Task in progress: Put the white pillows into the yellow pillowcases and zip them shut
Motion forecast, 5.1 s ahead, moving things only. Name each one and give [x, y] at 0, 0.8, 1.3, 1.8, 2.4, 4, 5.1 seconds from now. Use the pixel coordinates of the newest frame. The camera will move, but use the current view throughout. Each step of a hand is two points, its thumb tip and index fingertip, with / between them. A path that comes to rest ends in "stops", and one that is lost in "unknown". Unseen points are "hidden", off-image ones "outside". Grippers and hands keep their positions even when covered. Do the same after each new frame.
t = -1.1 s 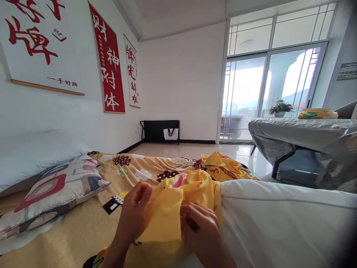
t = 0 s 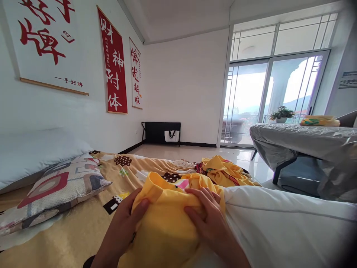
yellow pillowcase with carrot print: [172, 217] [155, 219] [148, 223] [135, 228] [146, 218] [155, 229] [150, 223]
left hand: [150, 197]/[153, 191] [123, 181]/[128, 177] [118, 216]/[124, 190] [129, 199]/[135, 192] [125, 187]/[131, 185] [122, 199]/[123, 205] [111, 182]/[123, 182]
right hand: [187, 205]/[186, 192] [158, 192]/[161, 171] [131, 192]/[139, 191] [133, 201]/[132, 205] [141, 212]/[143, 224] [163, 194]/[163, 192] [138, 183]/[145, 184]

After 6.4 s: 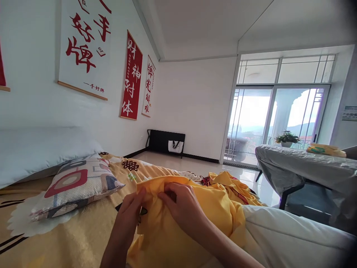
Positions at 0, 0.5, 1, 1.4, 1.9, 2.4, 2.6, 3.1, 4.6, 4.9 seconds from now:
yellow pillowcase with carrot print: [181, 223] [184, 226] [184, 228] [186, 229] [189, 229] [184, 229] [183, 229] [189, 235] [188, 214] [185, 208]
white pillow: [278, 238] [278, 238] [278, 238] [278, 238] [278, 238] [278, 238] [278, 238] [308, 263] outside outside
left hand: [144, 190]/[146, 193] [159, 199]/[158, 196] [158, 196]/[158, 191] [156, 195]/[155, 191] [158, 199]/[155, 199] [153, 195]/[160, 189] [153, 197]/[158, 192] [149, 180]/[148, 187] [152, 147]/[144, 149] [147, 145]/[140, 148]
right hand: [159, 193]/[165, 202] [161, 195]/[158, 200] [162, 196]/[162, 202] [162, 195]/[161, 201] [159, 197]/[157, 201] [165, 203]/[166, 207] [172, 193]/[169, 178] [173, 208]/[177, 199] [232, 195]/[230, 191] [238, 189]/[254, 191]

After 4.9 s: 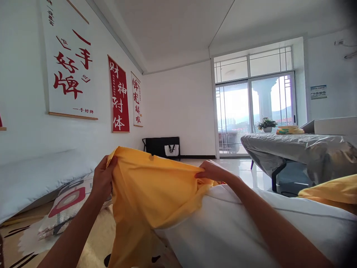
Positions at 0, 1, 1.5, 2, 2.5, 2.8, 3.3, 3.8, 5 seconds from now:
yellow pillowcase with carrot print: [152, 195] [136, 197] [136, 184] [135, 207] [148, 236] [146, 235] [147, 225] [138, 229] [139, 221]
white pillow: [240, 227] [230, 220] [221, 210] [205, 224] [216, 225] [207, 218] [206, 221] [205, 224] [211, 226]
left hand: [119, 157]/[117, 159] [107, 160]/[105, 159] [93, 158]/[95, 148] [127, 167]/[127, 164] [169, 232]/[176, 223] [184, 237]/[178, 235] [191, 220]/[188, 220] [171, 216]/[168, 225] [175, 190]/[177, 188]
right hand: [196, 176]/[207, 175] [215, 174]/[214, 177] [222, 162]/[220, 165] [197, 178]/[195, 176] [206, 239]/[187, 227] [196, 230]/[186, 224] unknown

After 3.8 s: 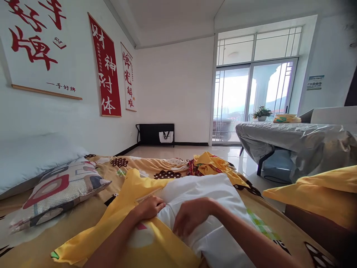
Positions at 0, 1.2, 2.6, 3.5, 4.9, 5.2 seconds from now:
yellow pillowcase with carrot print: [128, 220] [130, 210] [140, 223] [119, 229] [112, 226] [110, 226]
white pillow: [201, 212] [206, 212] [238, 223] [230, 232] [232, 228] [230, 226]
left hand: [165, 204]/[161, 213] [170, 177]/[172, 175] [156, 203]/[157, 203] [108, 185]/[99, 193] [132, 187]/[127, 187] [132, 187]/[126, 189]
right hand: [180, 231]/[175, 231] [171, 200]/[166, 193] [171, 203]/[179, 205] unknown

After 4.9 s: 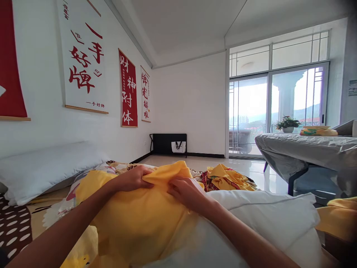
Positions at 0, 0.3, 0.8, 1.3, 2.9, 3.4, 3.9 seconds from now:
yellow pillowcase with carrot print: [139, 216] [138, 215] [138, 212] [138, 212] [143, 209] [147, 196] [140, 193]
white pillow: [240, 231] [237, 228] [233, 230] [230, 230] [235, 234] [224, 238] [225, 228]
left hand: [154, 186]/[150, 187] [155, 186]/[149, 188] [154, 185]/[145, 186] [166, 179]/[163, 178] [150, 173]/[151, 177] [143, 164]/[137, 169] [124, 165]/[122, 168]
right hand: [170, 188]/[171, 193] [167, 200]/[173, 200] [180, 175]/[180, 183] [176, 194]/[180, 194] [198, 197]/[206, 193] [239, 200]/[238, 196] [250, 179]/[252, 182]

